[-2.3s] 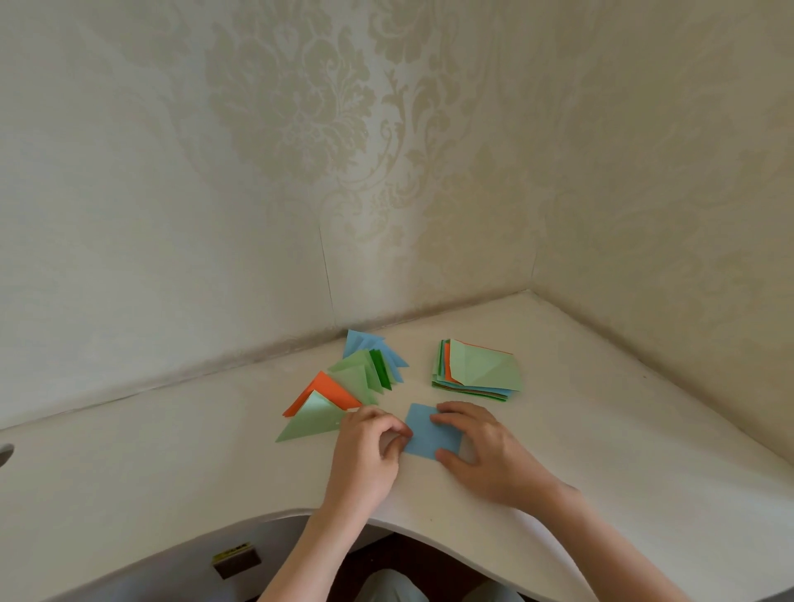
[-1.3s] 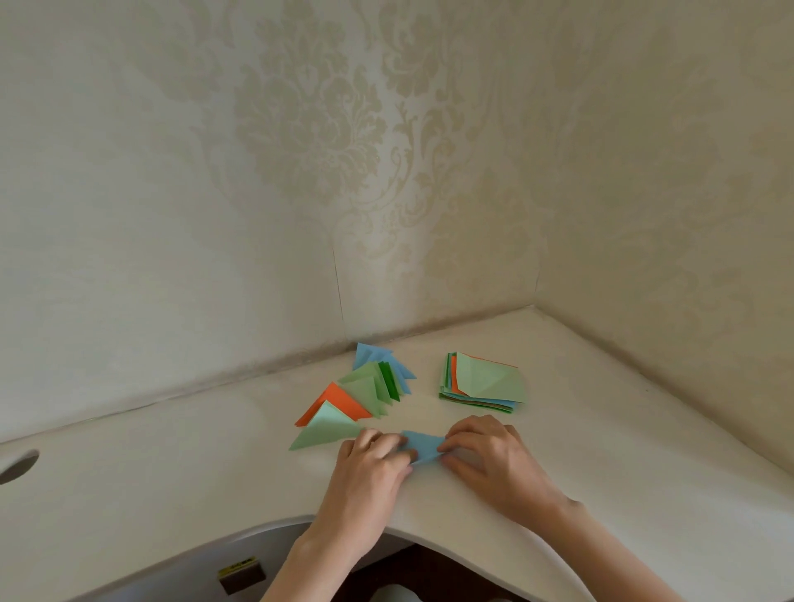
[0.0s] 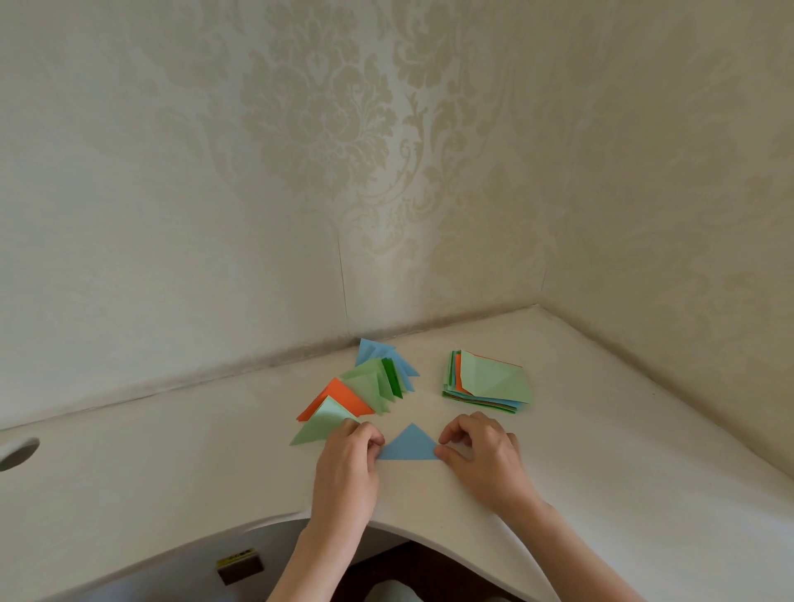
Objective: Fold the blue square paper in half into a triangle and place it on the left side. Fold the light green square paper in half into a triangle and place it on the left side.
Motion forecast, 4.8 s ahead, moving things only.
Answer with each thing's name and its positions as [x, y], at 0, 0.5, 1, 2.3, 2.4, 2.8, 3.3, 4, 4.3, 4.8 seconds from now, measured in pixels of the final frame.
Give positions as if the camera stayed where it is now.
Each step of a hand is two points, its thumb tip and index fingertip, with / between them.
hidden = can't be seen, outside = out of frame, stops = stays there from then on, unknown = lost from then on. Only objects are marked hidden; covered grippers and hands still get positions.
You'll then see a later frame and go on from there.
blue square paper: [411, 446] [415, 443] [369, 438] [331, 435] stops
light green square paper: [494, 376] [494, 376] [479, 374] [444, 423] [444, 423] [444, 421] [442, 424] [436, 434] stops
left hand: [368, 448]/[380, 446] [409, 437]/[400, 424] [348, 437]/[352, 441] [418, 459]/[422, 451] [423, 458]/[426, 455] [431, 442]/[427, 445] [434, 453]/[429, 449] [411, 454]/[424, 447] [428, 453]/[425, 451] [436, 446]/[426, 432]
right hand: [434, 445]/[443, 441] [435, 443]/[442, 443] [471, 399]/[482, 381] [440, 466]/[439, 466] [440, 464]/[439, 465] [431, 456]/[439, 438] [434, 460]/[441, 439] [447, 452]/[449, 449] [448, 467]/[457, 461] [440, 451]/[451, 452]

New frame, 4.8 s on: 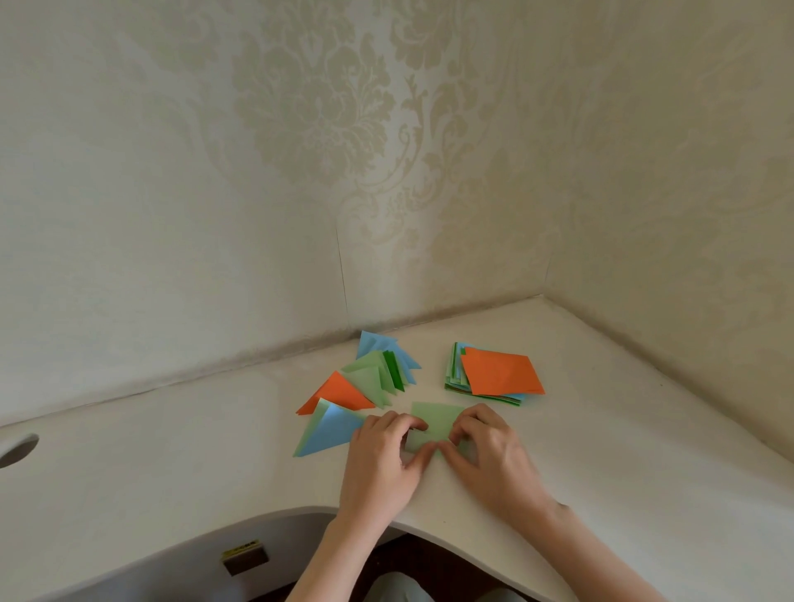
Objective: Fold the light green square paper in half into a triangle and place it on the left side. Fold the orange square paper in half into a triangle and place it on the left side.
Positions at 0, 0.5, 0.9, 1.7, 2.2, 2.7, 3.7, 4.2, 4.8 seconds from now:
light green square paper: [435, 423] [437, 430] [442, 432] [433, 437] [419, 434] [418, 438] [425, 441] [348, 438] [365, 409]
orange square paper: [502, 372] [502, 372] [502, 372] [502, 372] [502, 372] [502, 372] [502, 372] [489, 367] [485, 370]
left hand: [438, 440]/[428, 425] [403, 439]/[421, 431] [395, 434]/[426, 442] [420, 460]/[427, 451] [406, 441]/[404, 421] [397, 439]/[401, 429] [408, 441]/[411, 421] [326, 443]/[336, 419] [347, 416]/[353, 417]
right hand: [442, 445]/[454, 446] [459, 449]/[451, 429] [502, 443]/[465, 406] [458, 445]/[453, 418] [434, 428]/[449, 430] [437, 428]/[456, 430] [443, 435]/[457, 431] [483, 396]/[484, 383] [472, 373]/[470, 368]

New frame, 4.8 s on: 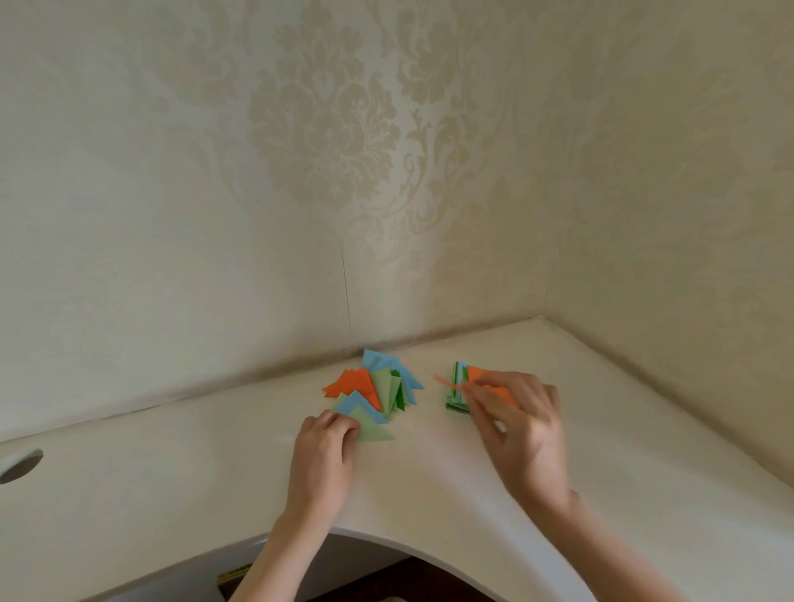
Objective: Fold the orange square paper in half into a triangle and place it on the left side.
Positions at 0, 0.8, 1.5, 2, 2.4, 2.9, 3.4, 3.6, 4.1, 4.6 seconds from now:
light green square paper: [368, 427] [352, 417] stops
orange square paper: [486, 390] [431, 441] [429, 445] [423, 448] [430, 441] [422, 437] [429, 442] [432, 445] [432, 454] [412, 454]
left hand: [349, 434]/[356, 435] [416, 459]/[418, 446] [400, 457]/[415, 447] [395, 460]/[413, 450] [415, 464]/[418, 461] [423, 450]/[415, 429] [408, 448]/[414, 435] [401, 452]/[425, 453] [453, 469]/[426, 458] [396, 465]/[398, 464]
right hand: [474, 393]/[471, 388] [417, 463]/[423, 449] [421, 468]/[431, 460] [430, 453]/[437, 456] [439, 473]/[435, 467] [425, 448]/[440, 450] [441, 458]/[434, 435] [460, 452]/[435, 438] [455, 452]/[441, 440] [426, 453]/[435, 452]

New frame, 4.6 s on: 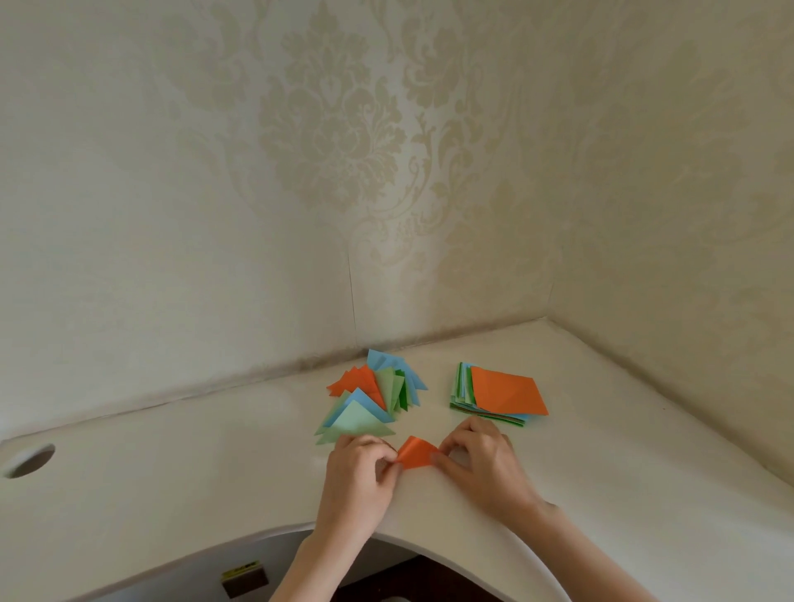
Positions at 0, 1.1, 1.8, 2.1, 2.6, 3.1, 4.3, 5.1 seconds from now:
orange square paper: [416, 453] [413, 451] [388, 454] [363, 436] [363, 424] [374, 425] [355, 422] [355, 422]
orange square paper: [507, 392] [507, 392] [501, 387] [498, 389] [496, 388] [437, 423] [434, 443] [438, 448]
left hand: [400, 464]/[402, 463] [379, 452]/[396, 440] [376, 454]/[381, 432] [357, 443]/[353, 426] [354, 433]/[349, 420] [369, 437]/[376, 423] [420, 464]/[425, 452] [414, 468]/[428, 466]
right hand: [429, 452]/[439, 451] [438, 451]/[445, 441] [483, 425]/[484, 404] [490, 421]/[494, 399] [490, 419]/[491, 415] [443, 438]/[443, 436] [418, 472]/[435, 457] [441, 474]/[448, 462]

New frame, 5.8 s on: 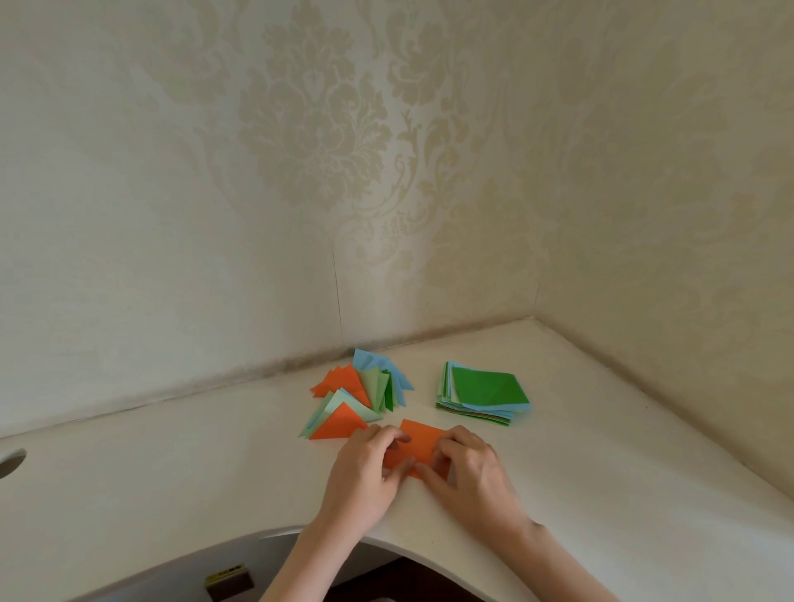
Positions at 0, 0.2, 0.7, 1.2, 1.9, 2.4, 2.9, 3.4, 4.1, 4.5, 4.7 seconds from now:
orange square paper: [418, 447] [418, 445] [420, 452] [426, 461] [396, 456] [397, 457] [408, 459] [408, 460] [343, 429] [342, 419] [343, 420]
left hand: [414, 460]/[411, 438] [409, 456]/[407, 433] [383, 453]/[403, 446] [418, 464]/[410, 472] [391, 461]/[375, 467] [382, 457]/[372, 456] [392, 444]/[387, 431] [395, 461]/[395, 443] [330, 432]/[332, 422] stops
right hand: [418, 463]/[438, 471] [417, 467]/[438, 469] [434, 465]/[425, 424] [457, 455]/[432, 438] [413, 450]/[428, 452] [415, 453]/[429, 446] [423, 452]/[424, 443] [424, 451]/[426, 442] [474, 419]/[478, 397] [476, 420]/[475, 418] [469, 412]/[471, 412]

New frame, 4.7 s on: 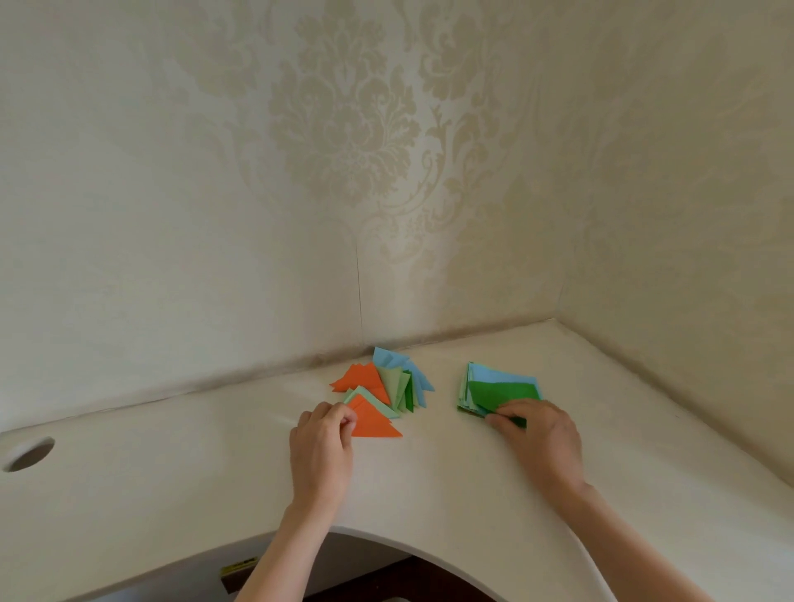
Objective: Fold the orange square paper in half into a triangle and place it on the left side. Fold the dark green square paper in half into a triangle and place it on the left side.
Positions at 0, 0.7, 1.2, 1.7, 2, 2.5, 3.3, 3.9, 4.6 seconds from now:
orange square paper: [370, 421] [362, 435] stops
dark green square paper: [500, 395] [446, 447] [454, 445] [452, 451] [450, 449] [446, 454] [455, 458] [457, 458] [458, 465]
left hand: [347, 426]/[353, 424] [411, 465]/[426, 436] [440, 465]/[438, 455] [433, 459]/[437, 452] [411, 457]/[434, 453] [418, 471]/[436, 457] [439, 468]/[436, 451] [442, 463]/[437, 447] [465, 472]/[454, 457]
right hand: [492, 415]/[494, 415] [447, 471]/[447, 470] [447, 471]/[450, 468] [448, 468]/[452, 445] [447, 464]/[452, 448] [454, 465]/[461, 473] [454, 478]/[460, 481] [454, 473]/[469, 454] [483, 470]/[462, 453]

